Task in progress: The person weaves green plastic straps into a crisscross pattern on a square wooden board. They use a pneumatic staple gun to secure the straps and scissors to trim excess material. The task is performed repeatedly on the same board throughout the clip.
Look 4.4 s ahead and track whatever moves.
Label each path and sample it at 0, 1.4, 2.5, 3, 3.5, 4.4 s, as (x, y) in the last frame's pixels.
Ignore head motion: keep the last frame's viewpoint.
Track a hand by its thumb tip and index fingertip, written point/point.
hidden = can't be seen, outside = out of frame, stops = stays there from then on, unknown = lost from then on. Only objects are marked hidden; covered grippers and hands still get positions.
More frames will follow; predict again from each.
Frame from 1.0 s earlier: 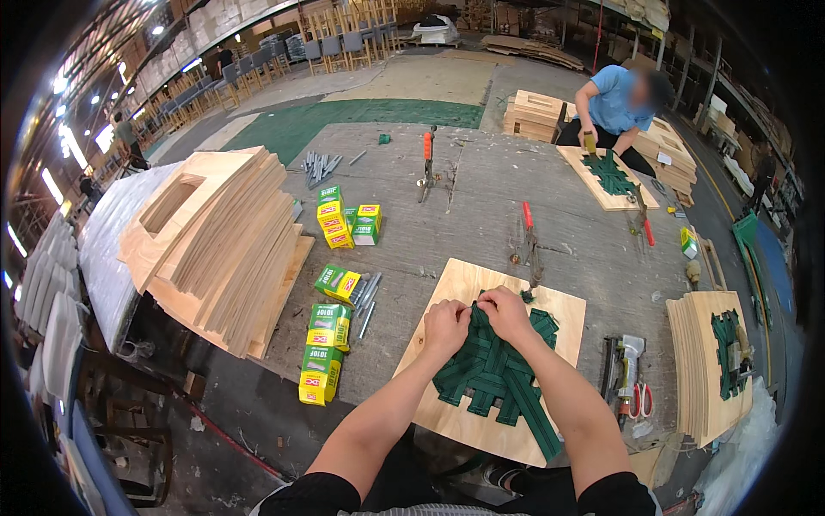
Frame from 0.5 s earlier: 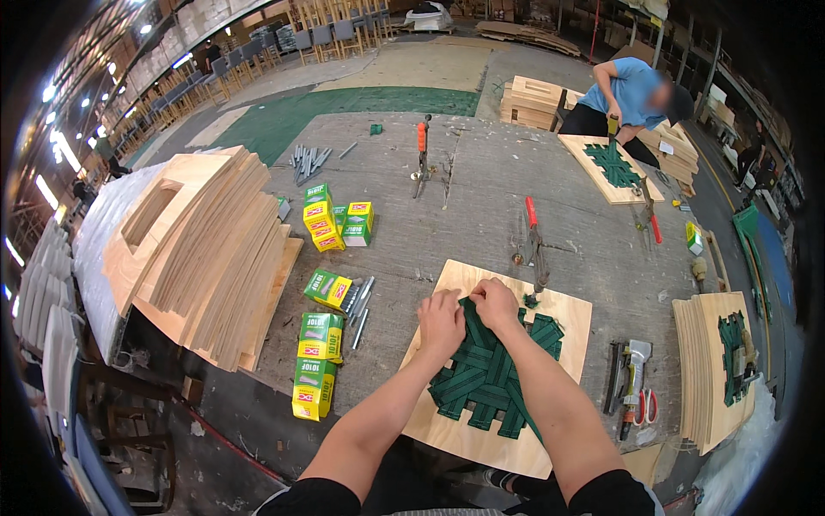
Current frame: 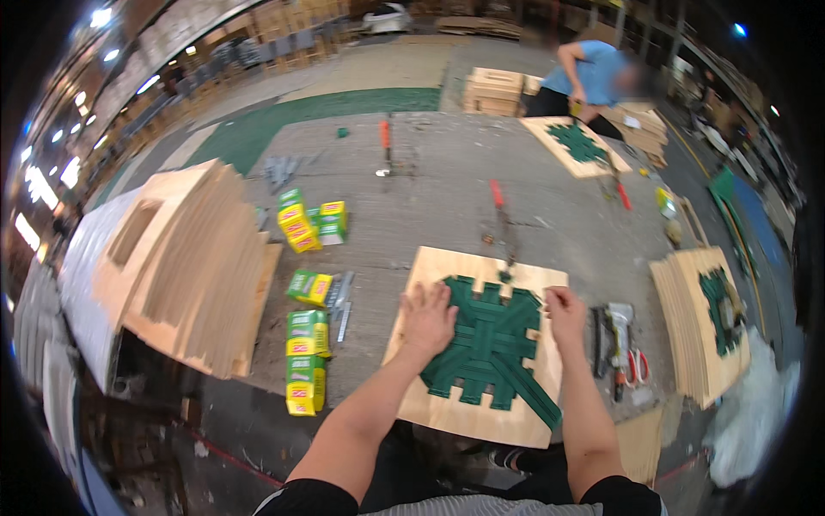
pneumatic staple gun: (616, 339) (490, 307) (506, 303) (548, 394) (522, 432) (553, 430)
left hand: (454, 307)/(444, 285) (464, 308)/(454, 287) (460, 306)/(457, 290) (504, 405)/(529, 406) (499, 498)/(511, 453) (356, 326)/(350, 316)
right hand: (547, 290)/(544, 289) (463, 283)/(467, 280) (490, 279)/(494, 277) (584, 361)/(543, 361) (565, 381)/(516, 393) (569, 404)/(553, 401)

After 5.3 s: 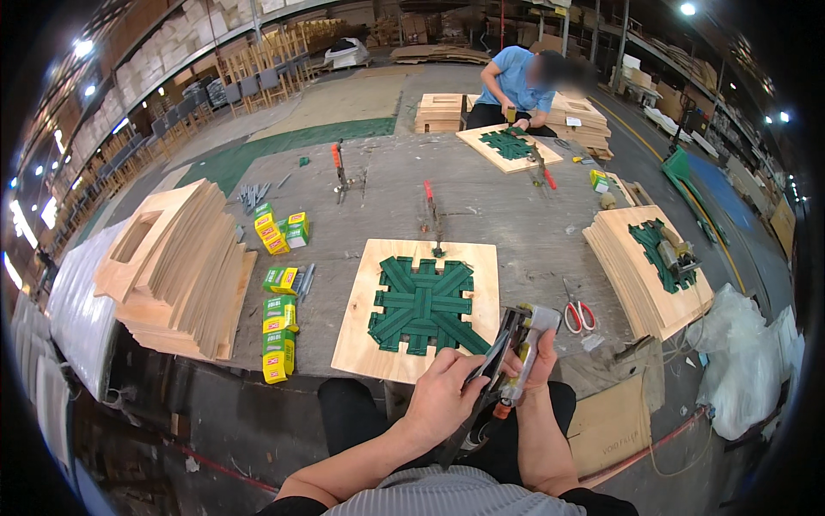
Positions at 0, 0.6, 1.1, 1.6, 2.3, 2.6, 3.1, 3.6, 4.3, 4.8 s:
pneumatic staple gun: (521, 355) (530, 362) (508, 357) (504, 347) (513, 328) (504, 323) (443, 257) (423, 263) stops
long green strap: (437, 313) (437, 313) (437, 313) (437, 313) (442, 319) (441, 317) (451, 323) stops
left hand: (483, 380)/(481, 359) (508, 370)/(512, 346) (507, 388)/(493, 357) (491, 351)/(489, 341) (390, 265)/(386, 268) (390, 266)/(385, 270) (389, 267)/(385, 271) (389, 267)/(387, 271) (391, 284)/(388, 268) (403, 278)/(389, 267)
right hand: (559, 328)/(513, 325) (570, 336)/(527, 324) (552, 339)/(493, 326) (540, 318)/(494, 318) (537, 296)/(506, 311) (524, 292)/(499, 299) (424, 241)/(427, 242) (392, 255)/(403, 257) stops

